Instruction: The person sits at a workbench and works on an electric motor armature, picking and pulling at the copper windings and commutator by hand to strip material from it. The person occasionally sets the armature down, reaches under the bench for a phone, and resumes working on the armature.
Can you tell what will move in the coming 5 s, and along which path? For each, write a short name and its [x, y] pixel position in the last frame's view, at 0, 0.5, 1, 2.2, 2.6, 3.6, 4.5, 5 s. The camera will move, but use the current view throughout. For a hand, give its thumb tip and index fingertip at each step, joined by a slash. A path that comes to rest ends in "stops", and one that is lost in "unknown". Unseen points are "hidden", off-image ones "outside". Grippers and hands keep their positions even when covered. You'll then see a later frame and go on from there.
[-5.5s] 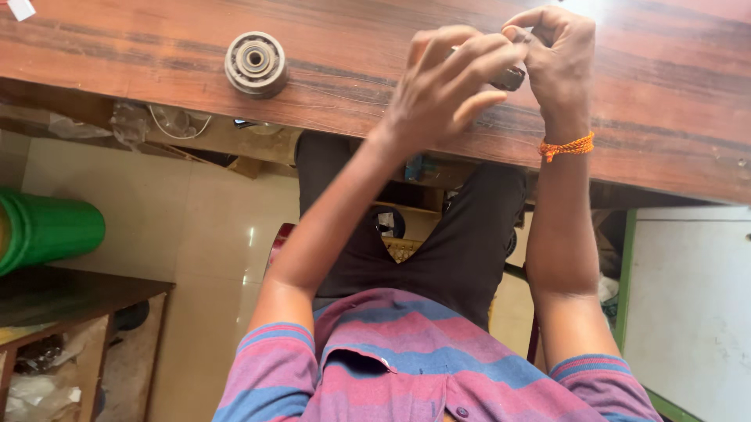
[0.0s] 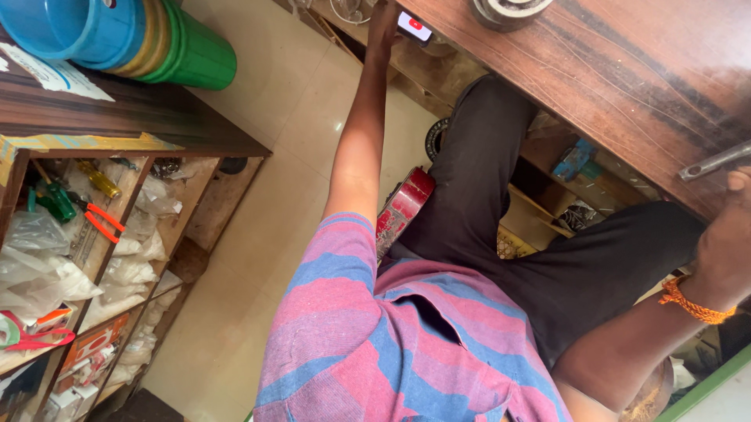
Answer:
motor armature with copper windings: [722, 159] [722, 159] [722, 159] [722, 159] [722, 159] [722, 159] [722, 159] outside

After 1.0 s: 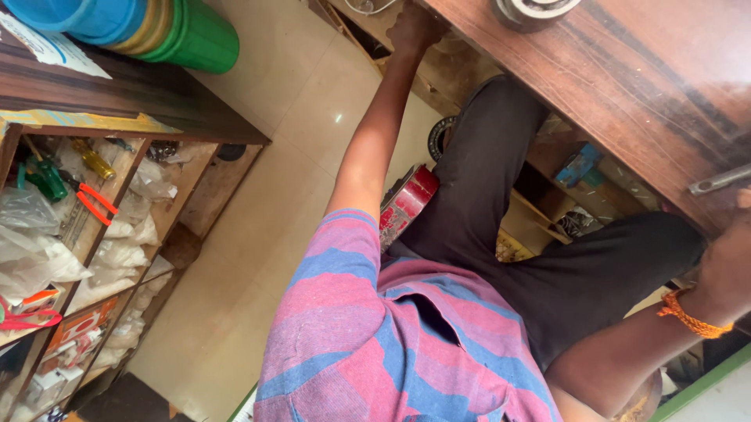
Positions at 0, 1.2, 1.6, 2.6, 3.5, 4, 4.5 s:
motor armature with copper windings: [722, 179] [722, 179] [722, 179] [722, 179] [722, 179] outside outside
left hand: [454, 16]/outside [456, 300]/[475, 221] [617, 260]/[629, 246] [702, 220]/[711, 209] outside outside outside
right hand: [734, 211]/[729, 204] [529, 381]/[524, 370] outside outside outside outside outside

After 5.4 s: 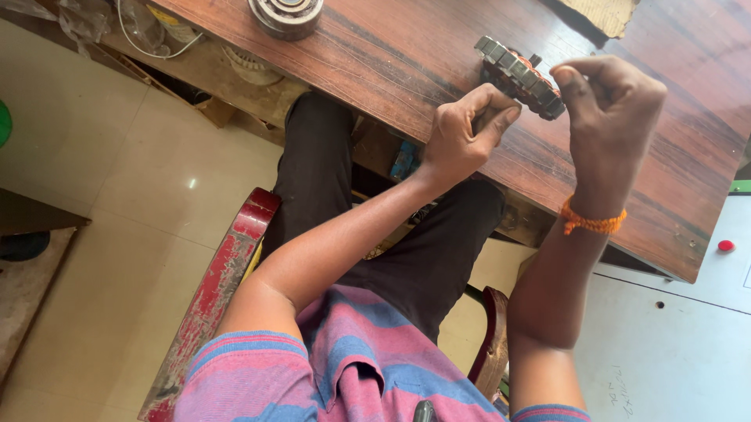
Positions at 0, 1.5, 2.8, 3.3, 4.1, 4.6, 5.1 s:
motor armature with copper windings: [520, 77] [527, 85] [526, 86] [531, 88] [516, 77] [519, 74] [536, 98]
left hand: [513, 111]/[513, 113] [518, 110]/[614, 39] [532, 108]/[565, 79] [526, 104]/[560, 96] [511, 106]/[499, 104] [525, 96]/[515, 95] [543, 118]/[601, 71]
right hand: [559, 71]/[558, 69] [567, 71]/[570, 69] [505, 131]/[507, 127] [496, 136]/[496, 133] [545, 80]/[553, 80] [548, 53]/[556, 58] [564, 65]/[565, 66]

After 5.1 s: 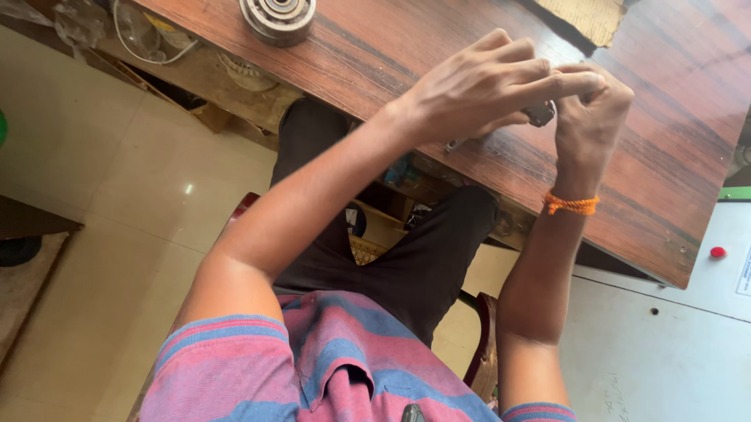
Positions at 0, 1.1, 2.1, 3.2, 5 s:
motor armature with copper windings: [526, 103] [511, 85] [507, 84] [492, 69] [492, 69]
left hand: [533, 123]/[589, 77] [513, 114]/[501, 117] [527, 115]/[536, 94] [421, 135]/[430, 128] [243, 39]/[251, 43]
right hand: [554, 71]/[555, 72] [521, 152]/[521, 147] [545, 68]/[542, 67] [445, 393]/[381, 390] [354, 220]/[344, 218]

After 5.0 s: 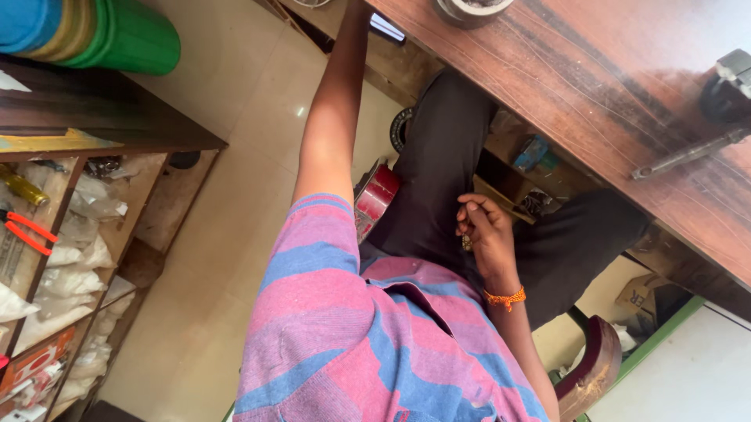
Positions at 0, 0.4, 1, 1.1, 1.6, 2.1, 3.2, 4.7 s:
motor armature with copper windings: [737, 82] [737, 82] [737, 82] [737, 82] [737, 82] [737, 82] [737, 82] [693, 83]
left hand: outside [364, 22]/outside [335, 44]/outside [340, 53]/[359, 7] [343, 38]/outside [347, 44]/[382, 9] [390, 8]/outside [672, 143]/[714, 160]
right hand: [470, 205]/[460, 199] [471, 201]/[463, 195] [548, 227]/[541, 220] [573, 221]/[569, 214] [587, 243]/[581, 241] [661, 269]/[658, 262] [567, 226]/[565, 221] [693, 203]/[686, 186]

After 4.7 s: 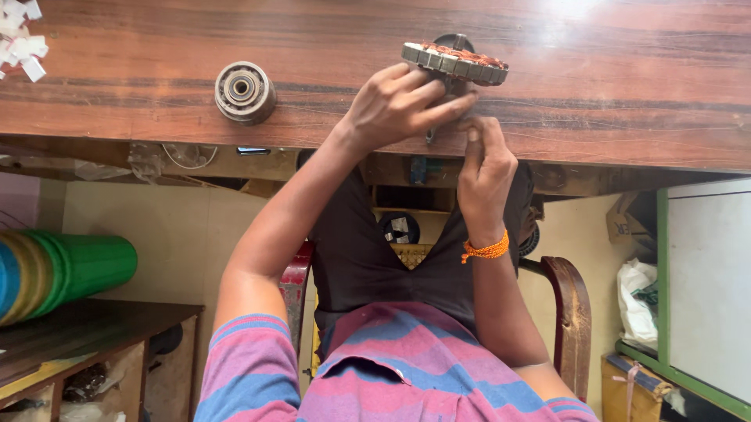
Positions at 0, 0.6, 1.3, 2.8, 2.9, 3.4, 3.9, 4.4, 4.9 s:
left hand: [445, 103]/[469, 96] [444, 90]/[430, 94] [459, 87]/[446, 90] [462, 94]/[451, 93] [456, 91]/[447, 92] [470, 92]/[477, 74] [465, 89]/[472, 45] [461, 110]/[452, 101] [454, 87]/[452, 87]
right hand: [473, 127]/[465, 121] [490, 70]/[488, 69] [484, 24]/[482, 21] [503, 83]/[504, 82] [495, 52]/[492, 51] [499, 33]/[497, 28] [493, 106]/[491, 105] [484, 119]/[486, 114] [476, 31]/[473, 28]

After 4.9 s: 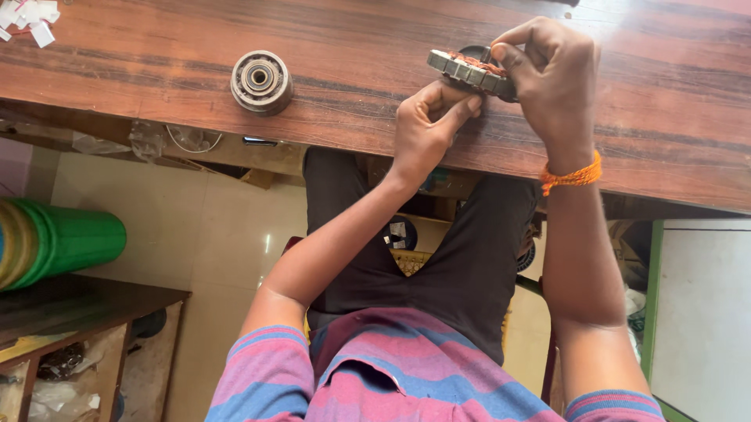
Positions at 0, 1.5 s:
right hand: [504, 47]/[501, 44] [509, 77]/[510, 79]

